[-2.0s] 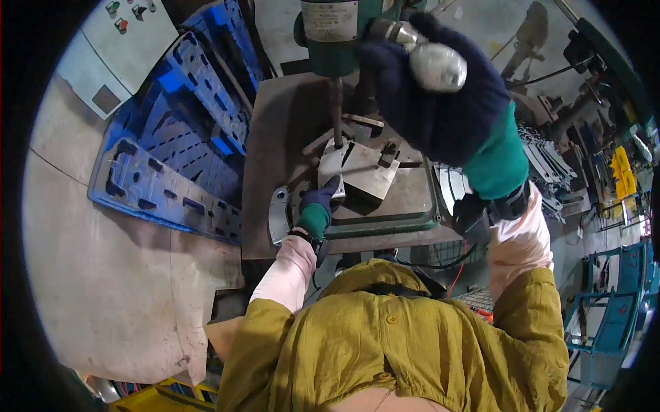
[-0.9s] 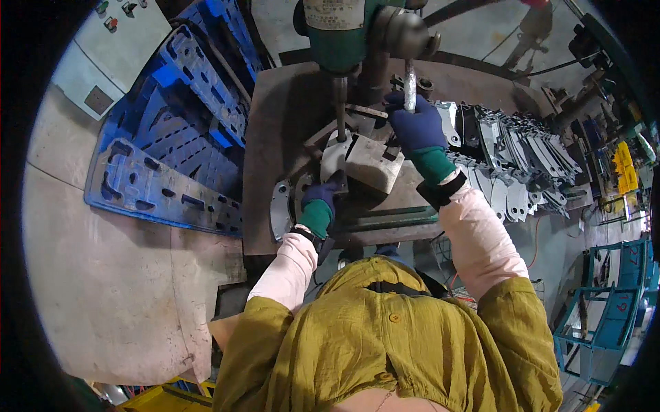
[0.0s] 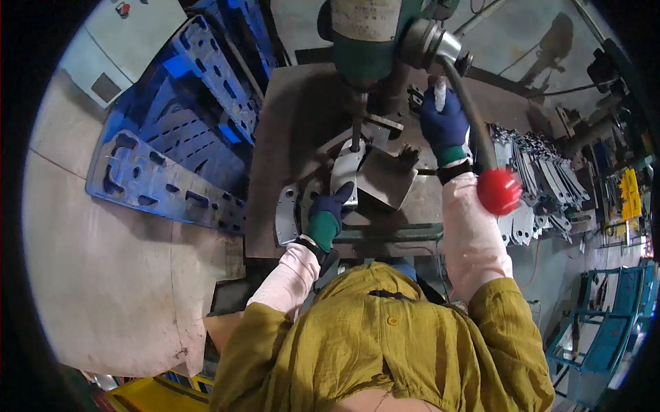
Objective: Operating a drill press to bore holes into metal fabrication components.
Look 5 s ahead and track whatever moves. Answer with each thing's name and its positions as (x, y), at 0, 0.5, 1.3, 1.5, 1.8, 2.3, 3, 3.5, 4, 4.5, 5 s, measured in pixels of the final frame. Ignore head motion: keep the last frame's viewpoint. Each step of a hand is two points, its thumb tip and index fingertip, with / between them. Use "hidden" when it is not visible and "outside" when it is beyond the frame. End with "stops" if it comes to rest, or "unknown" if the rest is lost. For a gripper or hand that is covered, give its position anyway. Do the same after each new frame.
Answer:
drill press feed handle with plastic-wrapped knob: (440, 95) (448, 80) (494, 61) (495, 59) (495, 59) (495, 59) (495, 59) (495, 59) (495, 59) (489, 62) (462, 122)
curved metal plate with holes: (345, 173) (348, 171) (347, 174) (324, 187) (274, 214) (280, 211) (273, 214) (286, 216) stops
curved metal plate with holes: hidden hidden hidden hidden hidden hidden (503, 215) (452, 206) (352, 196) (340, 170) (344, 170)
left hand: (347, 184)/(342, 189) (348, 180)/(339, 186) (343, 176)/(338, 177) (316, 203)/(311, 201) (265, 220)/(263, 225) (280, 228)/(263, 222) (253, 215)/(248, 208) (360, 213)/(356, 191) (349, 229)/(343, 216) (348, 189)/(345, 185) (346, 189)/(340, 178)
right hand: (430, 96)/(432, 87) (437, 85)/(445, 76) (484, 29)/(415, 23) (483, 78)/(430, 81) (481, 149)/(450, 152) (513, 212)/(497, 206) (500, 239)/(506, 224) (487, 202)/(477, 202) (448, 137)/(418, 135) (486, 29)/(424, 37) (466, 81)/(418, 68)

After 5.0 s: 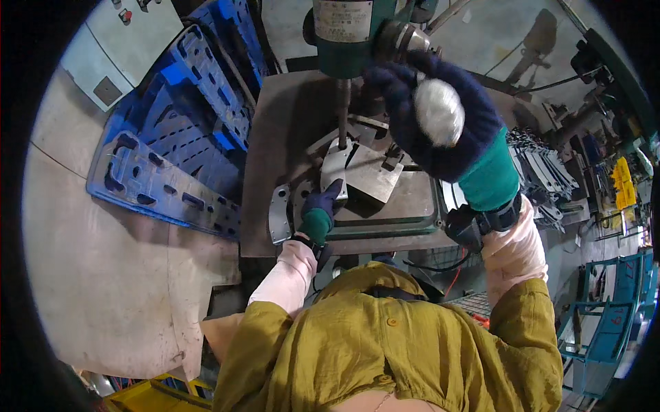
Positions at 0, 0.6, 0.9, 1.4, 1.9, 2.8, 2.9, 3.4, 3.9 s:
drill press feed handle with plastic-wrapped knob: (437, 108) (408, 105) (411, 100) (418, 97) (427, 84) (409, 123) (420, 135) (448, 51) (448, 51)
curved metal plate with holes: (334, 169) (332, 169) (333, 169) (334, 170) (336, 172) (336, 168) (335, 168) (302, 197) (273, 214)
left hand: (336, 187)/(331, 177) (339, 201)/(328, 195) (340, 194)/(327, 193) (337, 183)/(328, 193) (343, 185)/(335, 195) (339, 178)/(336, 188) (338, 177)/(336, 188) (291, 214)/(292, 212) (272, 227)/(259, 227)
right hand: (434, 68)/(391, 60) (387, 128)/(383, 114) (395, 115)/(396, 103) (403, 104)/(409, 93) (415, 83)/(425, 69) (394, 126)/(374, 121) (417, 91)/(374, 92) (452, 81)/(407, 88) (477, 161)/(452, 162)

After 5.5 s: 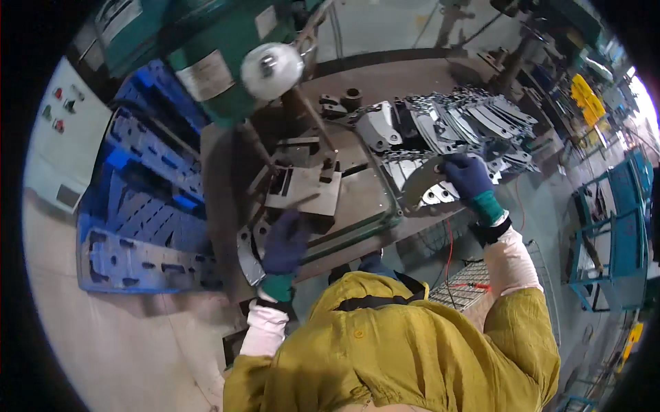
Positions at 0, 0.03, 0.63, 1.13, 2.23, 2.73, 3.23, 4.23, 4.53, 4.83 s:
drill press feed handle with plastic-wrapped knob: (272, 70) (272, 70) (272, 70) (289, 58) (318, 111) (322, 106) (329, 101) (324, 96) (314, 137) (317, 44)
curved metal plate with holes: (422, 180) (406, 185) (285, 219) (276, 201) (280, 197) (280, 198) (280, 199) (276, 202) stops
left hand: (296, 231)/(285, 213) (312, 230)/(302, 210) (301, 247)/(296, 235) (286, 203)/(290, 206) (292, 210)/(289, 219) (290, 227)/(290, 212) (292, 214)/(288, 215) (282, 207)/(285, 213) (280, 203)/(288, 211) (280, 205)/(280, 209)
right hand: (445, 163)/(444, 160) (432, 166)/(428, 164) (315, 57)/(259, 100) (271, 28)/(221, 84) (306, 144)/(299, 134) (309, 121)/(312, 111) (316, 114)/(317, 98) (309, 110)/(313, 103) (290, 146)/(275, 153) (267, 69)/(222, 76)

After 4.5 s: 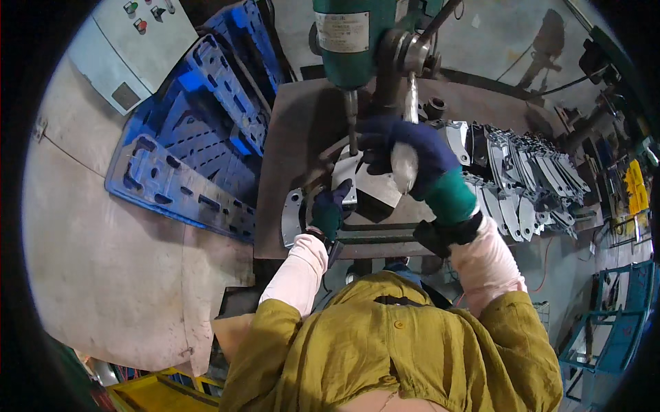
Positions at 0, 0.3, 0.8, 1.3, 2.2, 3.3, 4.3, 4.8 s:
drill press feed handle with plastic-wrapped knob: (408, 129) (445, 49) (468, 52) (468, 52) (468, 52) (468, 52) (452, 54) (422, 138)
curved metal plate with holes: (344, 173) (345, 176) (292, 213) (297, 212) (283, 220) (291, 215) stops
curved metal plate with holes: hidden hidden hidden hidden (523, 214) (495, 218) (346, 173) (344, 174)
left hand: (346, 178)/(347, 189) (347, 179)/(342, 183) (283, 225)/(274, 219) (295, 226)/(278, 220) (269, 234)/(257, 225) (332, 210)/(326, 191) (350, 194)/(345, 181) (346, 188)/(346, 186)
right hand: (394, 127)/(373, 128) (415, 51)/(382, 37) (485, 163)/(461, 165) (528, 220)/(520, 217) (515, 232)/(519, 228) (514, 206)/(512, 198) (453, 18)/(400, 24) (413, 96)/(378, 93)

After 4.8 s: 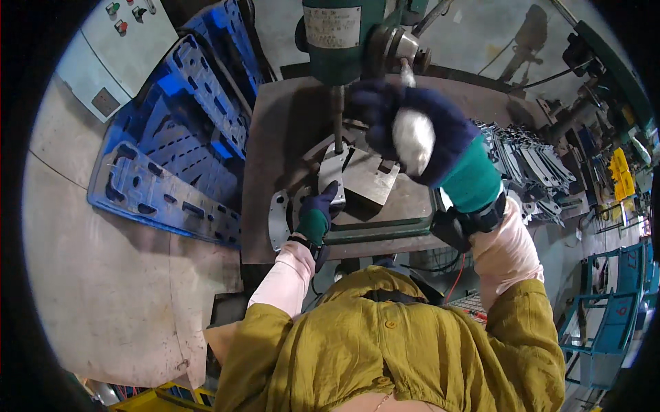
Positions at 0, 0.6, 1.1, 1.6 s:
drill press feed handle with plastic-wrapped knob: (412, 134) (407, 105) (412, 101) (417, 90)
left hand: (333, 187)/(334, 185) (337, 210)/(332, 198) (332, 204)/(331, 187) (334, 184)/(335, 194)
right hand: (410, 92)/(372, 89) (391, 121)/(390, 110) (401, 106)/(404, 96) (407, 86)/(414, 73)

